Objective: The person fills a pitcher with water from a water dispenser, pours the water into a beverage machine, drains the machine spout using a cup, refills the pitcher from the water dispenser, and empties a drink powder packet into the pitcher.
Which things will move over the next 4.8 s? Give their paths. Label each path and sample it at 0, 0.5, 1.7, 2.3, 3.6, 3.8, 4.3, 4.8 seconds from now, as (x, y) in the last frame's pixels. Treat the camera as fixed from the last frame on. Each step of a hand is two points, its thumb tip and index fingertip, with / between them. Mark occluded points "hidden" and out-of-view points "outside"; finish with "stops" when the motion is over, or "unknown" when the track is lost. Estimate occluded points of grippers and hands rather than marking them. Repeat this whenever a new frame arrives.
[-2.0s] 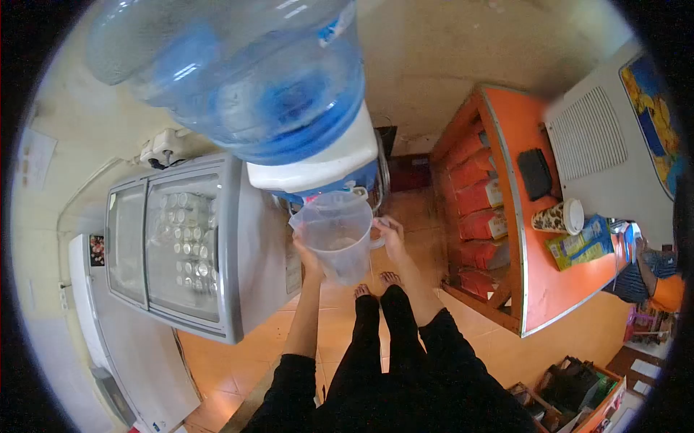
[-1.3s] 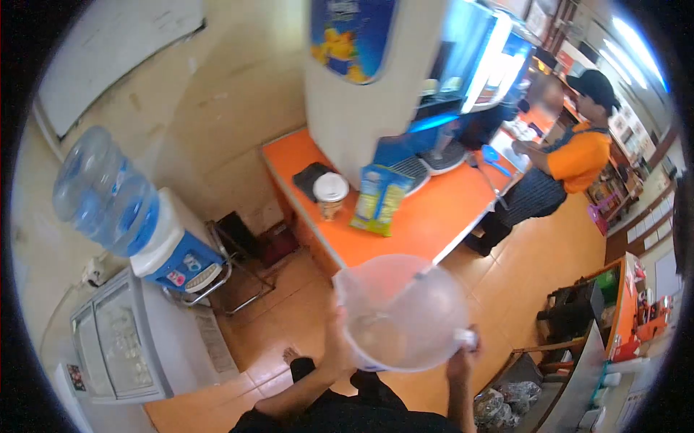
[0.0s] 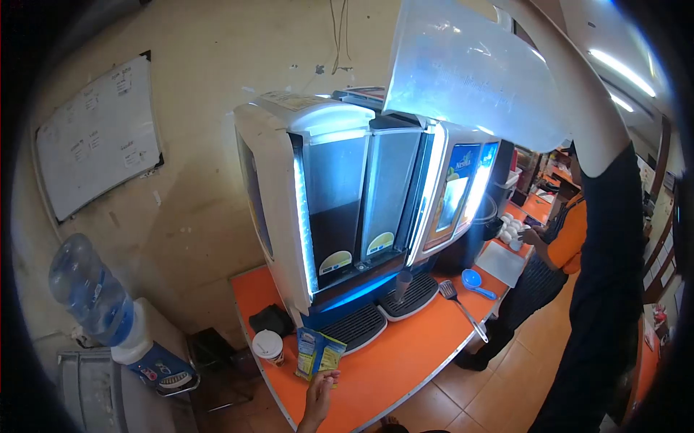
clear plastic measuring pitcher: (475, 94) (425, 54) (464, 103) (529, 255) (548, 237) (541, 242) (499, 264) hidden

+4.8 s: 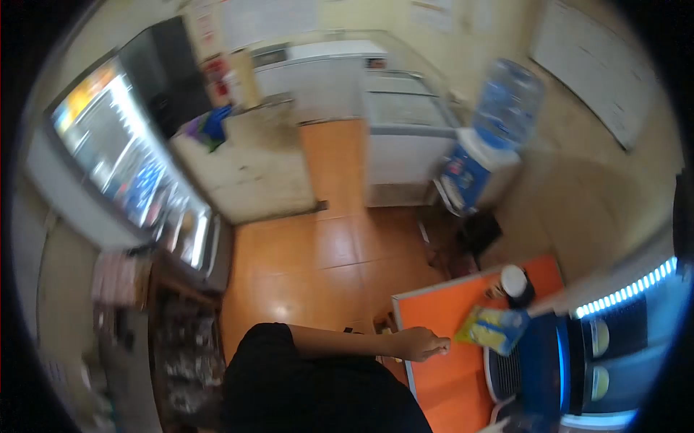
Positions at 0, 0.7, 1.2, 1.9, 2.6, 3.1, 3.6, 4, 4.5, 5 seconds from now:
left hand: (432, 348)/(439, 347) (318, 289)/(309, 296) (215, 268)/(214, 260) (285, 183)/(285, 184) (289, 132)/(275, 138) (293, 148)/(285, 155) (299, 143)/(296, 149) (308, 128)/(301, 135) (354, 189)/(351, 198) (350, 212)/(351, 219)
right hand: (508, 414)/(519, 422) (376, 309)/(387, 297) (308, 265)/(309, 255) (311, 199)/(311, 195) (340, 180)/(342, 180) (334, 138)/(335, 139) (329, 126)/(332, 129) (316, 134)/(312, 138) (306, 184)/(303, 191) (295, 227)/(294, 231)

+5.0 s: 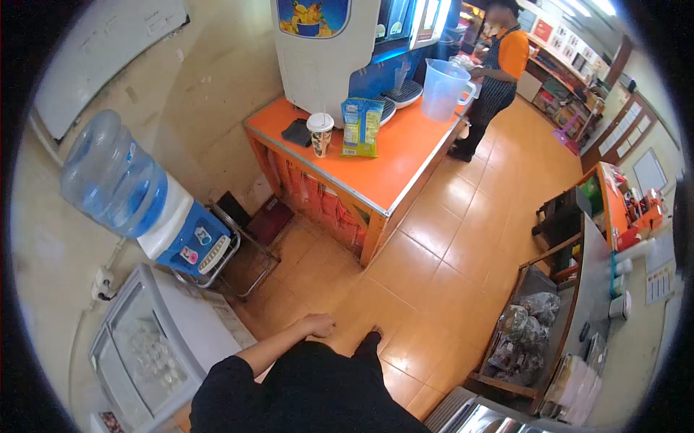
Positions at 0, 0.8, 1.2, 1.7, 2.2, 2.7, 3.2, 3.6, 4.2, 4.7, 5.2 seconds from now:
small clear plastic cup: (400, 77) (400, 77) (400, 77) (391, 74) (393, 71) (390, 70) (384, 75) stops
left hand: (334, 330)/(336, 327) (369, 211)/(358, 202) (371, 195)/(360, 191) (400, 181)/(392, 180) (387, 190)/(378, 190) (374, 189)/(366, 195) (374, 188)/(366, 191) stops
right hand: (381, 375)/(381, 375) (454, 179)/(449, 181) (405, 88)/(412, 83) (387, 75)/(389, 70) (383, 70)/(383, 64) stops

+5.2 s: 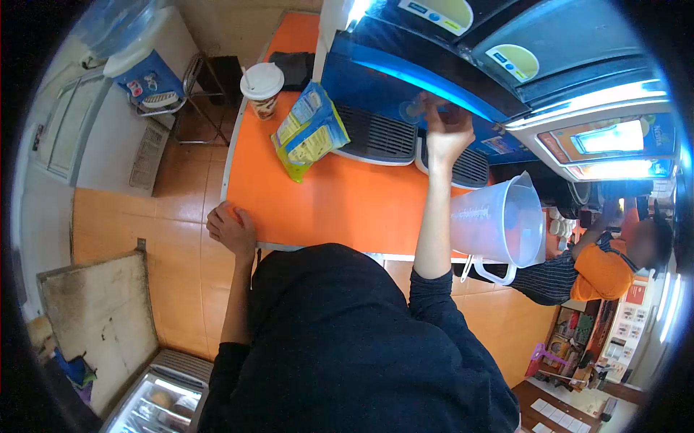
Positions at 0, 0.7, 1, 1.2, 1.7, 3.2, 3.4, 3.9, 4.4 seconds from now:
small clear plastic cup: (421, 108) (425, 111) (423, 111) (425, 121) (410, 135) (420, 111) stops
right hand: (429, 96)/(443, 94) (430, 96)/(440, 97) (426, 99)/(443, 99) (419, 114)/(440, 111) (411, 143)/(412, 122) (425, 98)/(440, 98) (427, 99)/(438, 103) stops

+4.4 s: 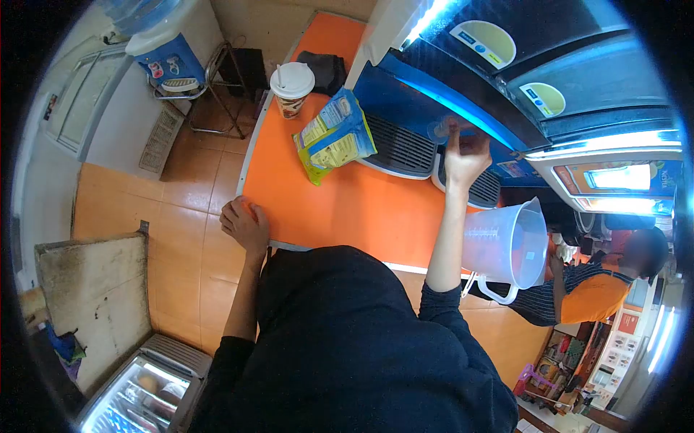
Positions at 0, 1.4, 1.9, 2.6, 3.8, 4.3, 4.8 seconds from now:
small clear plastic cup: (447, 131) (449, 130) (454, 132) (446, 142) (453, 145) (453, 137) (454, 138)
right hand: (456, 120)/(464, 127) (455, 119)/(463, 124) (456, 117)/(462, 123) (444, 137)/(463, 137) (446, 147)/(464, 135) (454, 120)/(469, 121) (452, 121)/(463, 121)

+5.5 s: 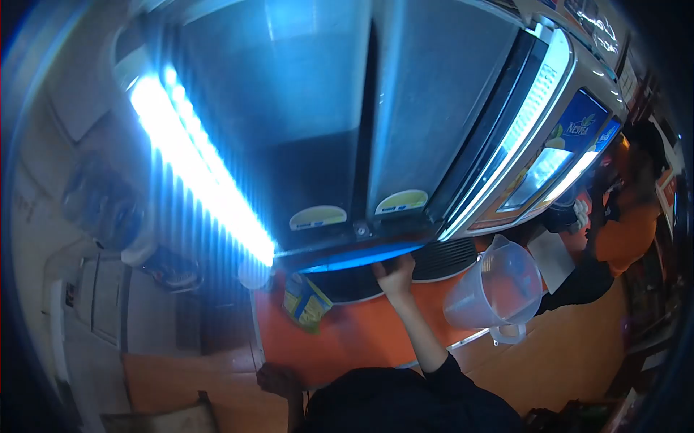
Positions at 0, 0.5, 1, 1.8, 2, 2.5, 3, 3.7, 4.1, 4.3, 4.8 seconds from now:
left hand: (282, 361)/(266, 365) (279, 355)/(262, 357) (277, 349)/(260, 352) (278, 356)/(260, 358) (280, 363)/(262, 364) stops
right hand: (373, 253)/(384, 239) (371, 257)/(379, 247) (374, 257)/(381, 243) (374, 260)/(379, 251) (376, 254)/(382, 242) (368, 247)/(376, 241) (367, 245)/(376, 240) (364, 244)/(381, 234) (369, 253)/(387, 238) (368, 272)/(378, 256) (381, 274)/(368, 256)

